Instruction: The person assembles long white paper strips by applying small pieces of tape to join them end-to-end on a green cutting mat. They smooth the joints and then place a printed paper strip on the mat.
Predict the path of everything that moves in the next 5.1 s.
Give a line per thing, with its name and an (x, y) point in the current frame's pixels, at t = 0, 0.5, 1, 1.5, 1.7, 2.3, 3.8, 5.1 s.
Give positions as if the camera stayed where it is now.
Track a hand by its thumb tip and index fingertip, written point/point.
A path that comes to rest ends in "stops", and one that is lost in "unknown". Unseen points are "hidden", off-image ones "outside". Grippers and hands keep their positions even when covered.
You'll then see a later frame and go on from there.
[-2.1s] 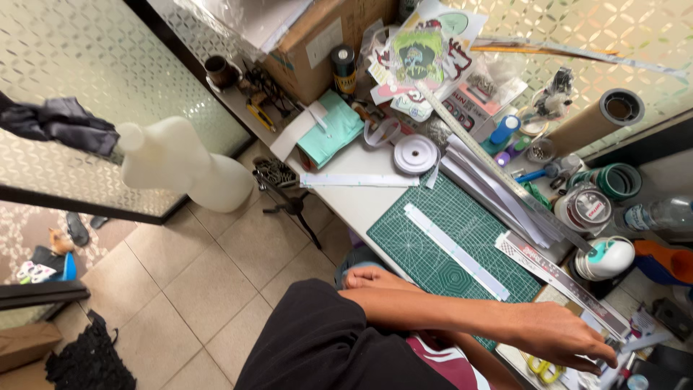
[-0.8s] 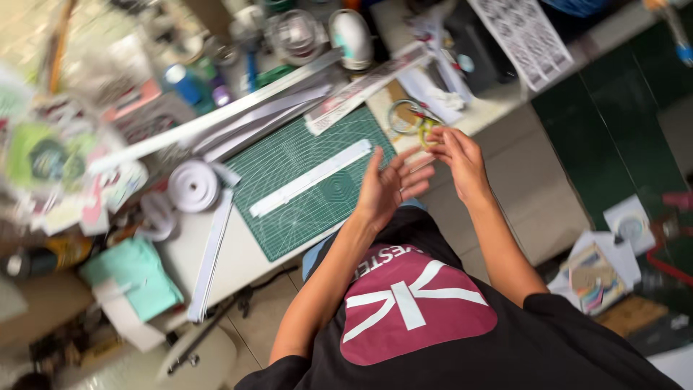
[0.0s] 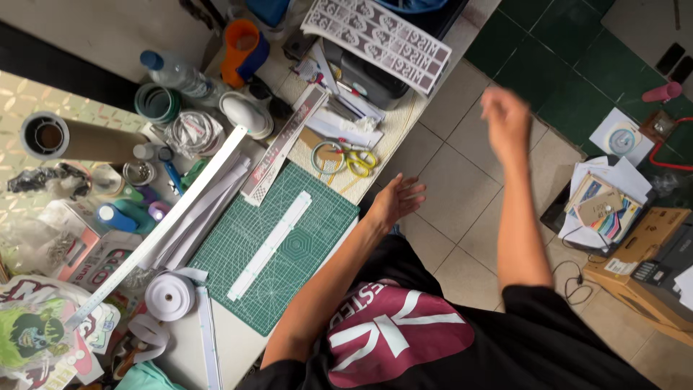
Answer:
crumpled white tissue: hidden hidden outside (361, 195) (377, 191) (323, 248) (311, 243) (363, 221)
left hand: (401, 171)/(422, 174) (399, 139)/(421, 139) (360, 98)/(404, 87) (357, 195)/(373, 185) (367, 204)/(391, 193) (302, 270)/(338, 241) (323, 247)/(327, 239) (327, 229)/(363, 211)

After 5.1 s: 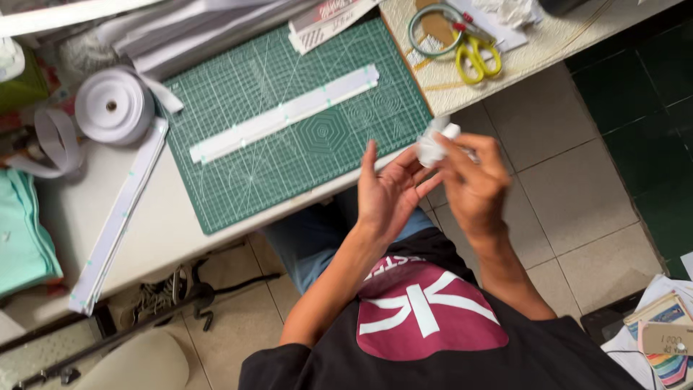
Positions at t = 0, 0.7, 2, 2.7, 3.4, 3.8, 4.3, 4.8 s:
crumpled white tissue: (435, 142) (385, 160) (394, 177) (407, 174) (426, 185) (429, 168) (523, 2) (594, 32)
crumpled white tissue wad: (515, 11) (515, 11) (515, 11) (515, 11) (515, 11) (515, 11) (515, 11) (565, 24)
left hand: (371, 141)/(433, 142) (388, 167)/(398, 159) (399, 179)/(405, 166) (368, 170)/(419, 167) (437, 221)/(429, 188) (444, 227)/(434, 183) (338, 239)/(339, 221) (325, 242)/(326, 228)
right hand: (448, 153)/(450, 138) (399, 151)/(391, 147) (405, 179)/(398, 157) (415, 178)/(414, 165) (435, 172)/(432, 185) (444, 159)/(435, 172) (530, 18)/(527, 0) (595, 38)/(596, 24)

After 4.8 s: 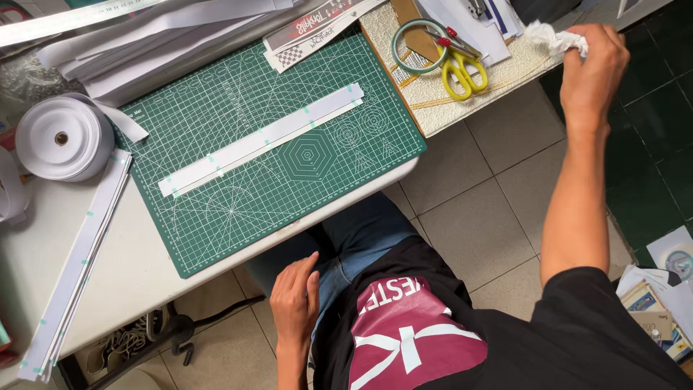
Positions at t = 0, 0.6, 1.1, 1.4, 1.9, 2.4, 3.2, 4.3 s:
crumpled white tissue: (571, 43) (528, 29) (538, 23) (538, 26) (546, 32) stops
crumpled white tissue wad: (542, 36) (514, 37) (525, 30) (525, 32) (522, 38) stops
left hand: (315, 269)/(315, 254) (327, 263)/(322, 247) (339, 256)/(331, 241) (338, 258)/(329, 243) (324, 178)/(313, 162) (340, 105)/(334, 93) (363, 114)/(354, 107) (360, 100)/(354, 99)
right hand: (569, 48)/(569, 35) (540, 46)/(537, 31) (541, 42)/(546, 37) (548, 38)/(545, 36) (388, 76)/(380, 63) (387, 85)/(378, 68) (383, 94)/(374, 76) (381, 101)/(369, 82)

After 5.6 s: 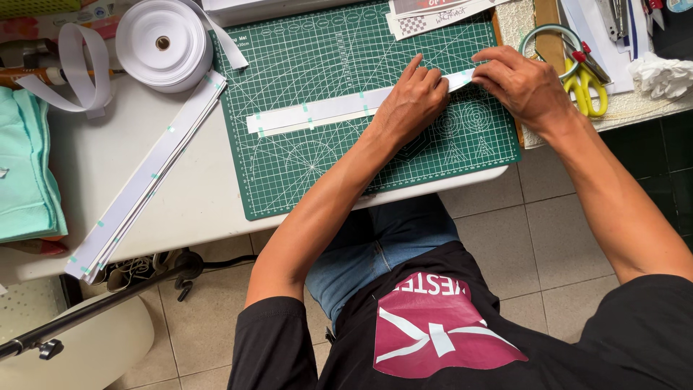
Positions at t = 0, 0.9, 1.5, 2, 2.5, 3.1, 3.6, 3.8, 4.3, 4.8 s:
long white strip with green tape tabs: (362, 103) (367, 103) (394, 98) (405, 79) (396, 58) (344, 66) (367, 125) (368, 126) (364, 132) (380, 130)
left hand: (445, 93)/(441, 84) (455, 91)/(455, 72) (435, 24)/outside outside outside (268, 49)/(267, 37) (274, 134)/(275, 132) (275, 140)/(274, 136) (259, 149)/(258, 139) (254, 143)/(261, 142)
right hand: (476, 82)/(482, 74) (476, 69)/(486, 30) (477, 30)/outside outside (407, 106)/(387, 64) (415, 99)/(391, 46) (379, 103)/(370, 82) (323, 117)/(307, 82) (283, 148)/(254, 118) (278, 140)/(264, 123)

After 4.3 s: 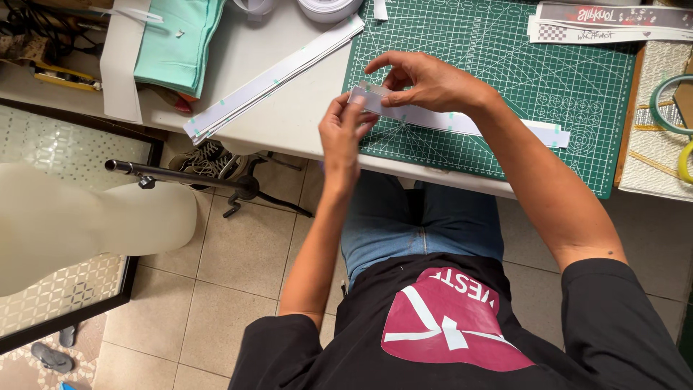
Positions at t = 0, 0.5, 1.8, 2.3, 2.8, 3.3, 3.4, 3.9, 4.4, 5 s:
long white strip with green tape tabs: (457, 121) (474, 123) (467, 122) (468, 121) (472, 122) (454, 120) (453, 119) (451, 117) (443, 111) (441, 112)
left hand: (361, 99)/(362, 92) (359, 91)/(364, 95) (363, 94)/(364, 90) (365, 97)/(365, 90) (364, 97)/(365, 92) (362, 97)/(363, 91) (361, 95)/(363, 91) (377, 94)/(379, 87) (395, 89)/(398, 89) (400, 92)/(400, 91)
right hand: (382, 104)/(368, 71) (381, 96)/(376, 76) (369, 90)/(367, 86) (367, 89)/(368, 87) (373, 87)/(372, 80) (418, 99)/(418, 65) (415, 110)/(413, 66) (415, 103)/(409, 69) (416, 91)/(417, 72) (415, 88)/(412, 81)

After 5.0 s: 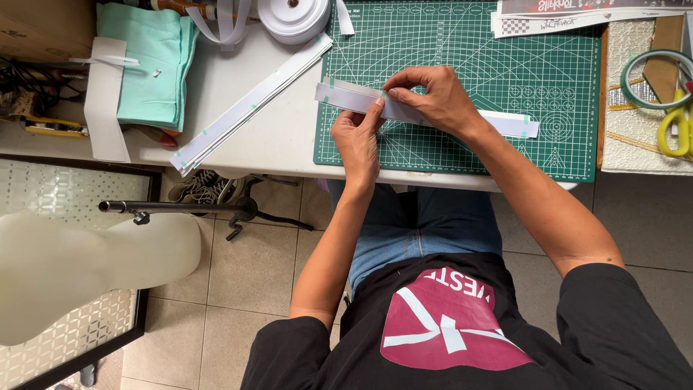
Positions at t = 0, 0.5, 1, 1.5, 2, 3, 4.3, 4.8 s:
left hand: (377, 100)/(377, 100) (378, 101)/(379, 99) (379, 102)/(380, 99) (379, 101)/(380, 98) (371, 98)/(371, 93) (398, 103)/(397, 100) (406, 107)/(404, 103) (409, 107)/(405, 102)
right hand: (391, 94)/(387, 88) (389, 95)/(387, 89) (388, 96)/(387, 93) (400, 86)/(393, 71) (426, 119)/(413, 69) (423, 103)/(420, 93) (419, 101)/(416, 93) (416, 100)/(414, 97)

